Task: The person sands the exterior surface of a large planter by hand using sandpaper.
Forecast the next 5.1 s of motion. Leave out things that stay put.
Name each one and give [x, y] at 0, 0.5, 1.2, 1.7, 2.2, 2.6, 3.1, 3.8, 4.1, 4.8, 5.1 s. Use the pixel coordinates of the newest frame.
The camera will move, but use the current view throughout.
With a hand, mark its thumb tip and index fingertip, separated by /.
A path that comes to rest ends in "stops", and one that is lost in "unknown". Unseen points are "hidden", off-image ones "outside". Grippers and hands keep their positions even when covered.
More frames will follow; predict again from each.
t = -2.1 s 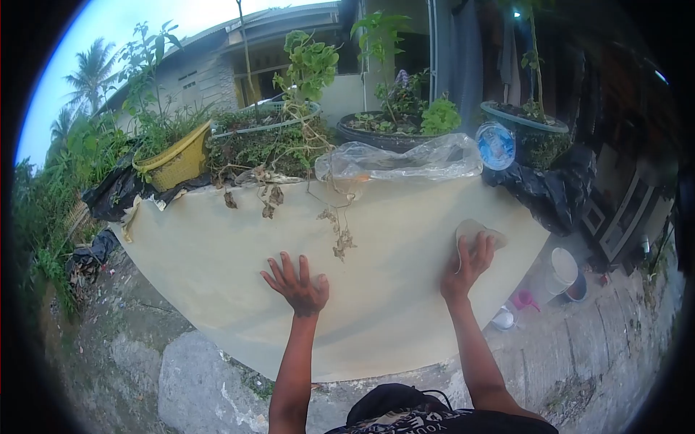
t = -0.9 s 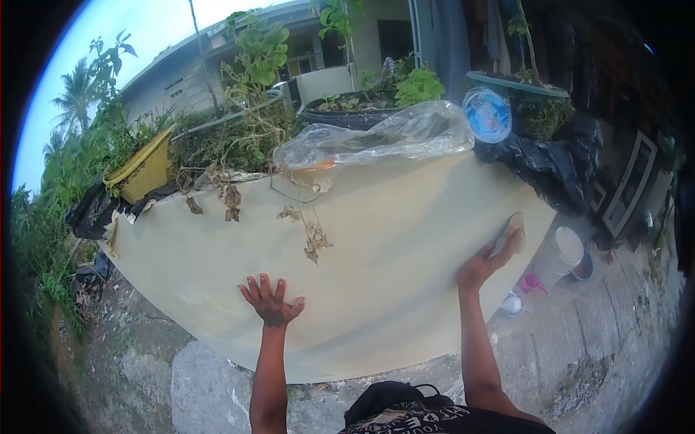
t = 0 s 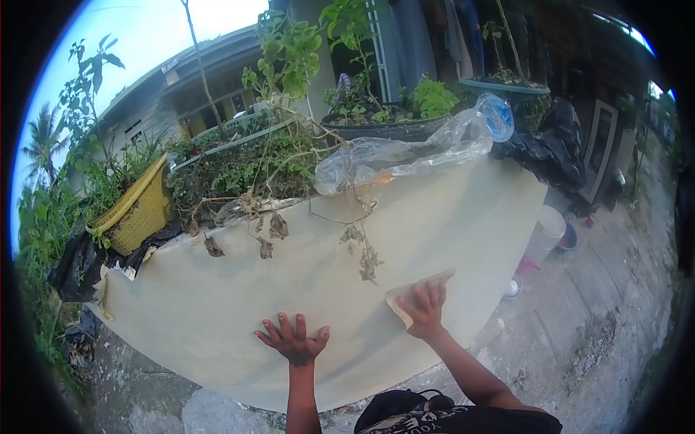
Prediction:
sheet of sandpaper: [417, 296] [443, 286] [523, 222] [512, 221] [506, 216] [488, 234] [501, 242] [478, 217] [468, 243] [496, 222] [547, 201]
left hand: [324, 327]/[298, 313] [374, 303]/[344, 292] [376, 309]/[347, 300] [376, 314]/[351, 305] [371, 317]/[350, 304] [357, 330]/[341, 319] [408, 294]/[386, 281] [393, 300]/[381, 284] [392, 305]/[384, 289] [455, 271]/[450, 249] [458, 266]/[452, 246]
right hand: [408, 306]/[405, 290] [443, 296]/[436, 280] [497, 244]/[511, 221] [487, 247]/[498, 222] [488, 237]/[496, 217] [467, 257]/[476, 233] [489, 258]/[496, 239] [457, 245]/[465, 223] [443, 265]/[451, 243] [486, 247]/[489, 225] [537, 212]/[544, 195]

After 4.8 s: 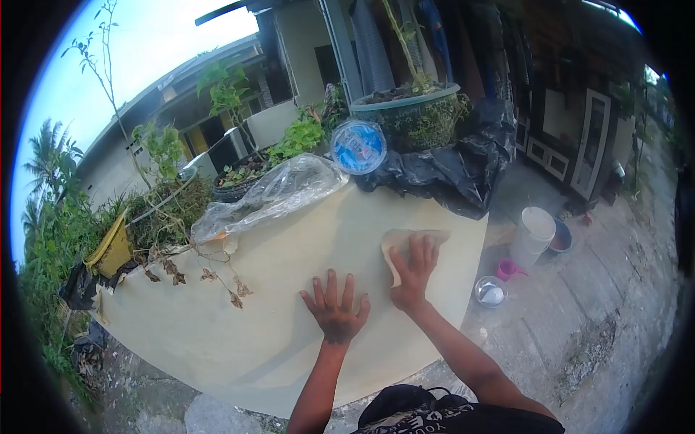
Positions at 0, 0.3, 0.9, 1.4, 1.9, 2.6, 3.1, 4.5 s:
sheet of sandpaper: [409, 247] [490, 217] [493, 182] [494, 187] [477, 153] [469, 118] [470, 190] [445, 202]
left hand: [362, 297]/[349, 277] [369, 291]/[352, 274] [397, 282]/[379, 267] [467, 215]/[469, 197] [495, 166]/[483, 147] [489, 157]/[478, 143] [488, 162]/[478, 151] [474, 136]/[471, 134]
right hand: [401, 273]/[396, 252] [475, 231]/[484, 210] [493, 190]/[478, 201] [491, 191]/[480, 185] [489, 178]/[481, 152] [489, 145]/[475, 131] [465, 173]/[456, 187] [451, 195]/[448, 217]

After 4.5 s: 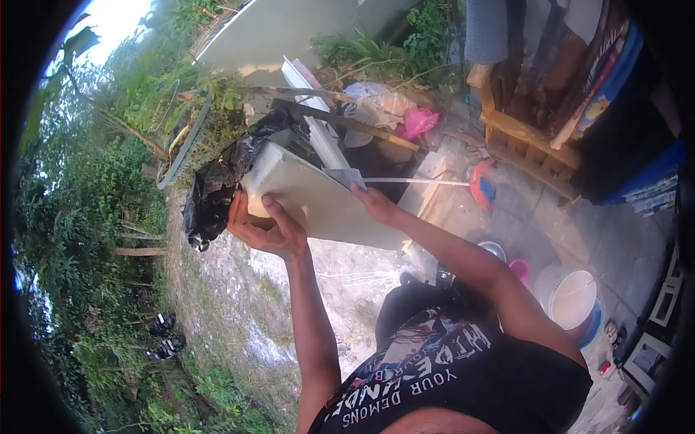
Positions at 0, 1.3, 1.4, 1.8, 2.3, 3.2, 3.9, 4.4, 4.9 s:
sheet of sandpaper: [346, 179] [323, 163] [308, 144] [340, 173] [315, 162] [328, 170] [332, 171] [335, 171] [317, 161]
left hand: [266, 194]/[244, 194] [279, 198]/[249, 190] [278, 201]/[249, 191] [280, 201]/[252, 194] [283, 187]/[242, 193] [284, 184]/[241, 195] [286, 183]/[241, 195] [284, 185]/[241, 194] [314, 155]/[286, 154]
right hand: [348, 181]/[341, 192] [335, 170]/[327, 180] [317, 152]/[309, 166] [339, 173]/[335, 189] [312, 162]/[313, 161] [318, 171]/[319, 178] [299, 153]/[299, 164] [328, 171]/[332, 183] [314, 162]/[312, 167]

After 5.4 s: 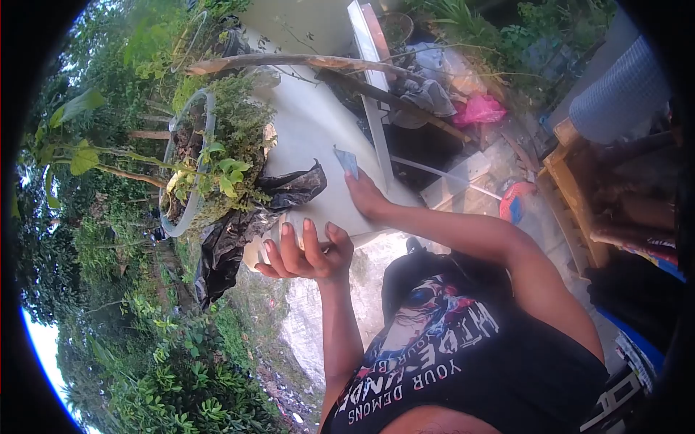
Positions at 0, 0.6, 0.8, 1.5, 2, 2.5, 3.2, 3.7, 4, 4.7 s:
sheet of sandpaper: [346, 162] [349, 167] [298, 132] [337, 152] [348, 176] [352, 194] [366, 212] [330, 251] [312, 249] [274, 275]
left hand: [328, 224]/[307, 221] [327, 225]/[307, 224] [326, 226]/[307, 225] [326, 227]/[310, 225] [328, 227]/[310, 227] [323, 251]/[299, 247] [293, 262]/[273, 254] [288, 278]/[265, 259] [274, 282]/[251, 261] [247, 276]/[243, 264]
right hand: [342, 172]/[342, 165] [346, 174]/[348, 164] [306, 144]/[305, 137] [336, 164]/[336, 160] [342, 182]/[339, 174] [352, 201]/[351, 190] [351, 226]/[350, 221] [324, 270]/[329, 237] [308, 274]/[297, 257] [281, 272]/[270, 276]

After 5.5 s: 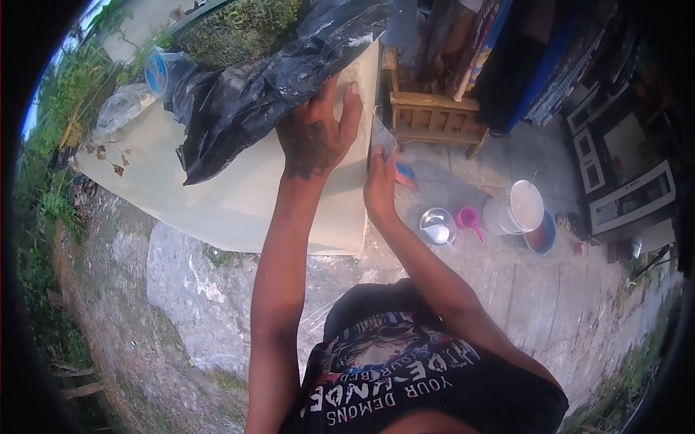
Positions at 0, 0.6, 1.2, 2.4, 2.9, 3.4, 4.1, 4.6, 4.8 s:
sheet of sandpaper: [382, 137] [377, 90] [380, 109] [379, 168] [362, 175] [331, 174] [326, 123] [308, 146] [291, 152]
left hand: [351, 87]/[349, 57] [345, 91]/[345, 58] [304, 161]/[302, 138] [309, 146]/[305, 120] [309, 147]/[306, 123] [270, 148]/[258, 128] [257, 150]/[226, 135] [249, 152]/[227, 135] [251, 158]/[227, 140]
right hand: [379, 144]/[377, 133] [380, 114]/[387, 89] [371, 138]/[368, 124] [363, 173]/[362, 164] [348, 178]/[355, 154] [341, 193]/[313, 171] [318, 158]/[289, 128] [316, 173]/[287, 147] [301, 155]/[268, 139]

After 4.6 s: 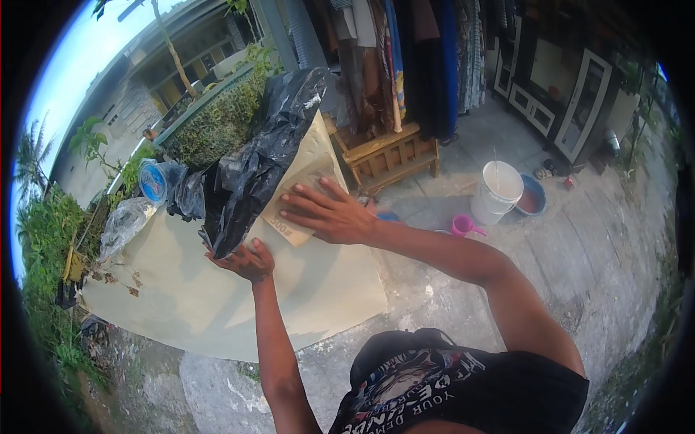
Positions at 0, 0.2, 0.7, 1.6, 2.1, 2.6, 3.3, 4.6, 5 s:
sheet of sandpaper: [301, 212] [289, 222] [276, 231] [307, 210] [327, 193] [339, 232] [306, 199] [258, 242] [241, 226]
left hand: [253, 238]/[228, 230] [256, 244]/[229, 234] [258, 249]/[239, 240] [262, 258]/[244, 245] [262, 257]/[243, 245] [262, 257]/[241, 245] [261, 258]/[243, 244] [238, 267]/[213, 262] [210, 254]/[181, 249]
right hand: [316, 233]/[285, 218] [297, 222]/[266, 215] [292, 223]/[255, 216] [320, 206]/[283, 204] [337, 216]/[308, 211] [360, 243]/[330, 247] [315, 203]/[283, 194] [280, 252]/[250, 255] [274, 235]/[236, 234]

